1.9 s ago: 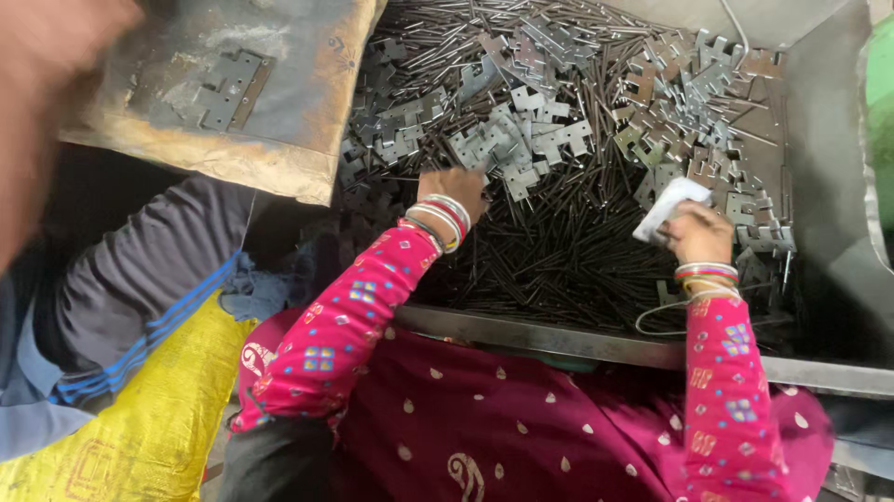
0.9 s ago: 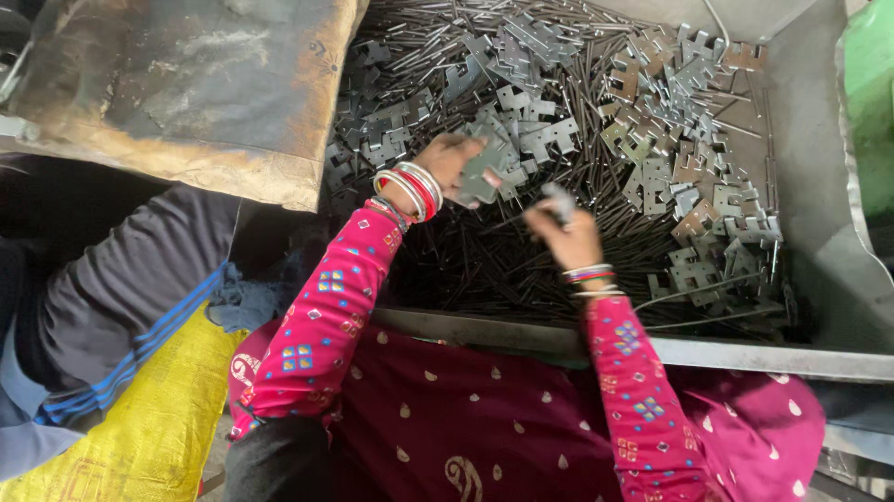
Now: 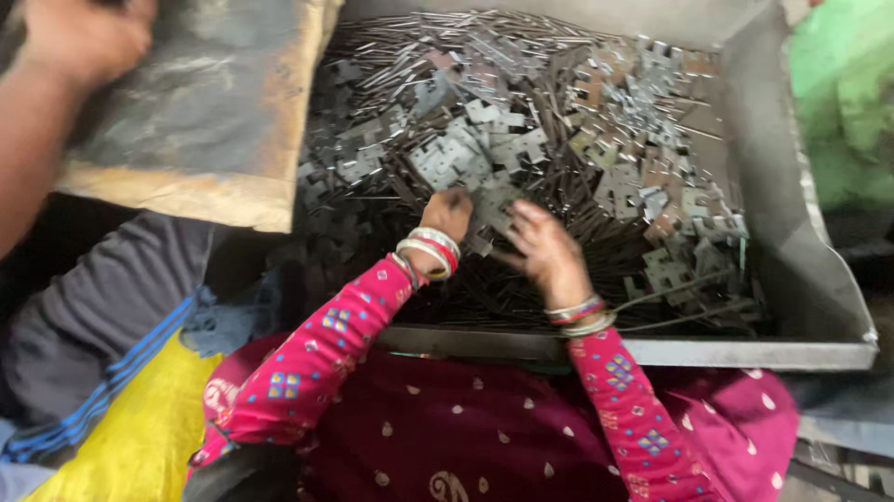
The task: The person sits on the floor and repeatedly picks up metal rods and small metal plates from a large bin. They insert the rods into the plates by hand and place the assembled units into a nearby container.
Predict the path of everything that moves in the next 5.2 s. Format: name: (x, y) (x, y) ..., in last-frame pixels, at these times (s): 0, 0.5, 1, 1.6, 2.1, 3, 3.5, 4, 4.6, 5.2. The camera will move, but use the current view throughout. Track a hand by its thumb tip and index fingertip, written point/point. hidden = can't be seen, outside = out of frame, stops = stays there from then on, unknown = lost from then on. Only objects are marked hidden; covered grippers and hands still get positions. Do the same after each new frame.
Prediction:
notched steel hinge plate: (503, 209) (223, 77) (211, 103) hidden hidden hidden hidden hidden hidden hidden
notched steel hinge plate: (485, 223) (204, 84) (191, 101) hidden hidden hidden hidden hidden hidden hidden
notched steel hinge plate: hidden hidden hidden (475, 175) (465, 215) (440, 157) (195, 114) (195, 114) hidden hidden
brownish hinge plate: hidden hidden (615, 179) (688, 193) hidden hidden (201, 141) hidden hidden hidden
notched steel hinge plate: hidden hidden hidden (613, 252) (613, 252) (613, 252) (608, 234) (649, 228) (585, 264) (613, 219)
left hand: (470, 193)/(473, 187) (222, 87)/(208, 72) (445, 188)/(449, 165) (496, 228)/(504, 181) (455, 174)/(474, 195) (419, 196)/(431, 164) (313, 112)/(285, 77) (432, 198)/(435, 179) (432, 171)/(438, 163) (431, 199)/(452, 184)
right hand: (547, 210)/(519, 202) (590, 208)/(610, 194) (590, 206)/(605, 184) (674, 228)/(670, 207) (519, 228)/(531, 224) (515, 243)/(531, 218) (601, 218)/(614, 213) (656, 212)/(641, 210) (539, 271)/(536, 265) (578, 230)/(581, 220)

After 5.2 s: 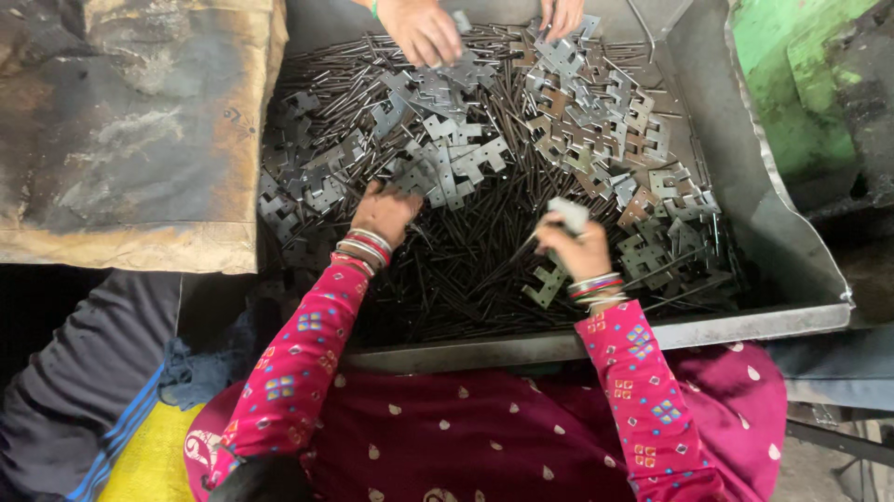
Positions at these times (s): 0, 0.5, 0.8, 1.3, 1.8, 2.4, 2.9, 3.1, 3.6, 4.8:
notched steel hinge plate: (566, 218) (578, 230) (619, 219) (622, 224) (552, 253) (368, 215) (185, 176) (185, 176) (185, 176) hidden
notched steel hinge plate: hidden hidden hidden (523, 206) (492, 213) (150, 195) (163, 179) (163, 179) (163, 179) hidden
brownish hinge plate: hidden hidden hidden hidden hidden (546, 287) (556, 254) (573, 236) (559, 227) (511, 258)
notched steel hinge plate: hidden hidden hidden hidden hidden hidden (411, 179) (423, 174) (444, 220) (422, 231)
left hand: (398, 217)/(417, 200) (452, 222)/(449, 210) (528, 241)/(529, 234) (516, 219)/(507, 212) (486, 229)/(484, 214) (250, 154)/(188, 121) (415, 202)/(388, 180) (428, 198)/(413, 183) (440, 229)/(448, 215) (417, 225)/(420, 223)
right hand: (543, 230)/(544, 219) (558, 235)/(551, 227) (586, 219)/(588, 213) (595, 221)/(583, 213) (527, 249)/(522, 245) (537, 269)/(554, 249) (570, 232)/(566, 227) (555, 239)/(562, 233) (590, 216)/(579, 219) (530, 266)/(533, 260)

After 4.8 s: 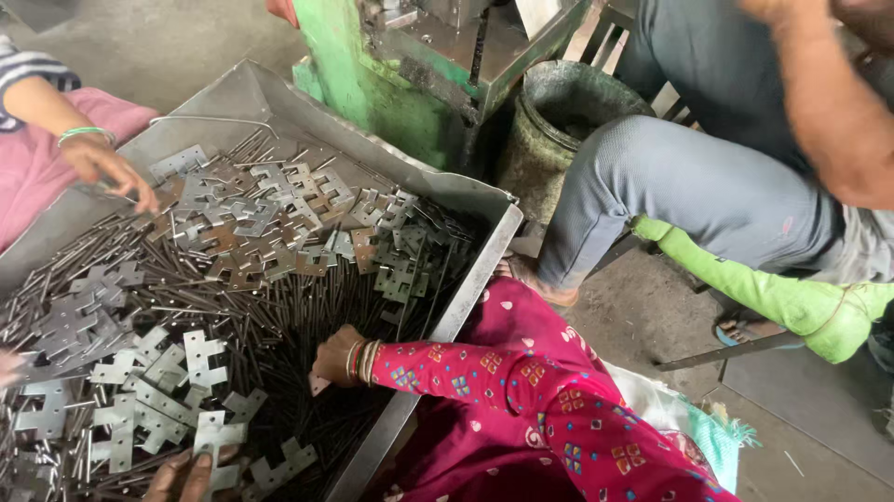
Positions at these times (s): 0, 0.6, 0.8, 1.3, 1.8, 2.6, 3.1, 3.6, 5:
brownish hinge plate: (321, 379) (332, 288) (319, 337) hidden hidden outside outside outside hidden
notched steel hinge plate: (217, 446) (216, 432) (237, 410) (260, 398) (126, 418) outside outside outside hidden
notched steel hinge plate: (284, 467) (284, 467) (284, 467) (284, 467) (284, 467) (284, 467) (314, 432) (243, 410) (239, 409)
notched steel hinge plate: hidden hidden hidden hidden (347, 319) (283, 293) (318, 332) (318, 380) hidden
left hand: (206, 448)/(211, 439) (204, 449)/(208, 433) (235, 428)/(221, 409) (262, 432)/(249, 409) (145, 472)/(123, 437) (205, 454)/(201, 439) (309, 440)/(305, 426) (248, 425)/(243, 411) (243, 419)/(233, 406)
right hand: (346, 366)/(345, 358) (316, 305)/(314, 306) (306, 351)/(296, 361) (367, 300)/(374, 296) (366, 277)/(363, 266) (376, 264)/(364, 243) (340, 336)/(329, 333) (338, 379)/(335, 371) (352, 411)/(338, 400)

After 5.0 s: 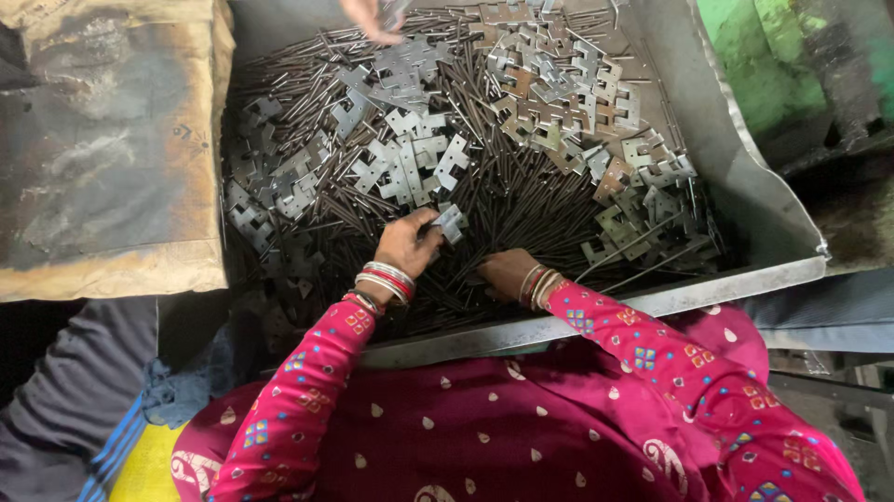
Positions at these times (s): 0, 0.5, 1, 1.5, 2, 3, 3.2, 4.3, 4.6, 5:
notched steel hinge plate: (448, 222) (455, 220) (288, 216) (81, 211) (81, 211) hidden hidden hidden hidden hidden
notched steel hinge plate: (442, 218) (442, 218) (442, 218) (442, 218) (457, 241) (472, 226) (257, 137) (82, 225) stops
notched steel hinge plate: hidden (530, 215) (344, 209) (107, 203) (107, 203) hidden hidden hidden hidden hidden
notched steel hinge plate: hidden hidden hidden hidden hidden hidden hidden (622, 205) (506, 243) (496, 255)
notched steel hinge plate: hidden hidden hidden hidden hidden hidden hidden (395, 168) (401, 169) (415, 226)
left hand: (440, 231)/(439, 216) (461, 228)/(455, 215) (163, 166)/(164, 170) (383, 210)/(380, 207) (448, 241)/(450, 230) (460, 253)/(458, 241) (246, 189)/(234, 200) (408, 213)/(383, 161) (400, 201)/(388, 170) (392, 230)/(390, 222)
right hand: (491, 293)/(487, 277) (516, 229)/(497, 223) (562, 242)/(582, 234) (561, 239)/(570, 235) (522, 257)/(533, 254) (479, 239)/(470, 228) (540, 222)/(560, 214) (622, 190)/(609, 193) (513, 251)/(509, 242) (509, 258)/(504, 252)

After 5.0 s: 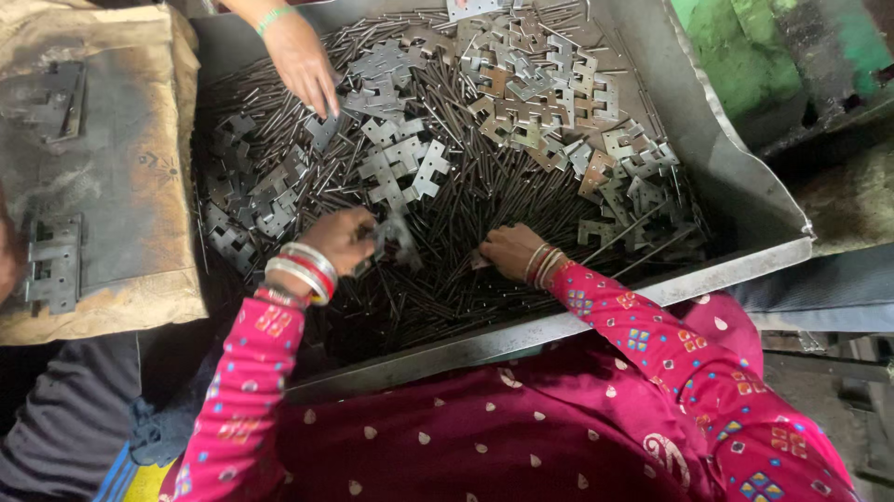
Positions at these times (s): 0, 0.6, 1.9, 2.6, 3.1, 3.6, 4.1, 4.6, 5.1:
notched steel hinge plate: (482, 258) (578, 165) (60, 242) (31, 257) (9, 268) (9, 268) hidden hidden hidden
notched steel hinge plate: (395, 237) (367, 205) (5, 244) outside outside stops
notched steel hinge plate: hidden (437, 258) (437, 258) (441, 257) (409, 232) (416, 241) (402, 227) (263, 226) (55, 224)
brownish hinge plate: hidden hidden (592, 184) (562, 230) (466, 269) (463, 269) (547, 227) (338, 230) (108, 232)
thin metal rod: hidden (527, 221) hidden hidden (18, 270) (18, 270) (18, 270) hidden hidden
left hand: (373, 242)/(371, 234) (350, 202)/(359, 196) (17, 243)/outside (428, 265)/(419, 254) (412, 216)/(417, 215) (416, 228)/(412, 221) (395, 204)/(399, 197) (327, 228)/(325, 213) (193, 175)/(142, 146)
right hand: (496, 260)/(490, 254) (552, 178)/(548, 184) (577, 234)/(588, 220) (570, 200)/(549, 203) (483, 273)/(483, 264) (475, 277)/(475, 268) (549, 201)/(534, 204) (493, 244)/(506, 219) (590, 213)/(592, 200)

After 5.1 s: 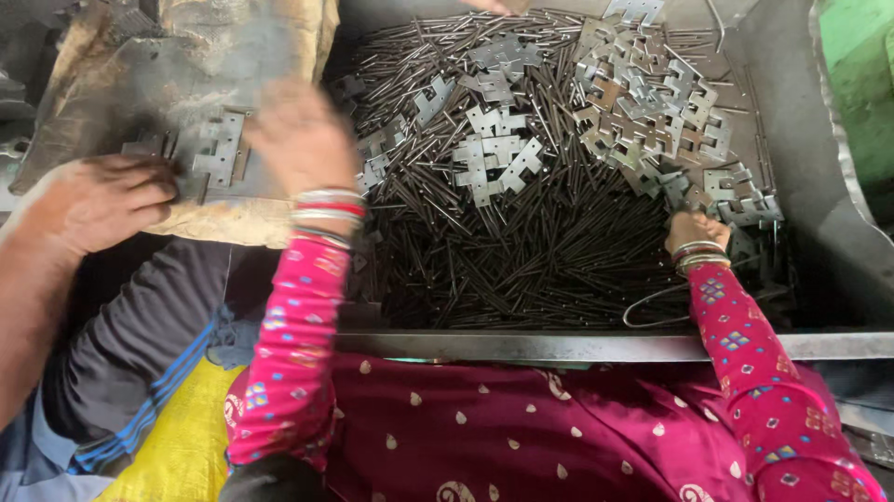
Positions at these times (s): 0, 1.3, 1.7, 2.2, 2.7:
notched steel hinge plate: hidden (475, 245) (468, 227) (514, 235) (531, 239)
left hand: (319, 116)/(287, 79) (476, 207)/(476, 218) (472, 209)/(474, 206) (530, 256)/(515, 225) (516, 253)/(526, 225)
right hand: (672, 241)/(677, 228) (531, 210)/(546, 204) (566, 203)/(576, 198) (545, 231)/(527, 234) (660, 224)/(688, 221)

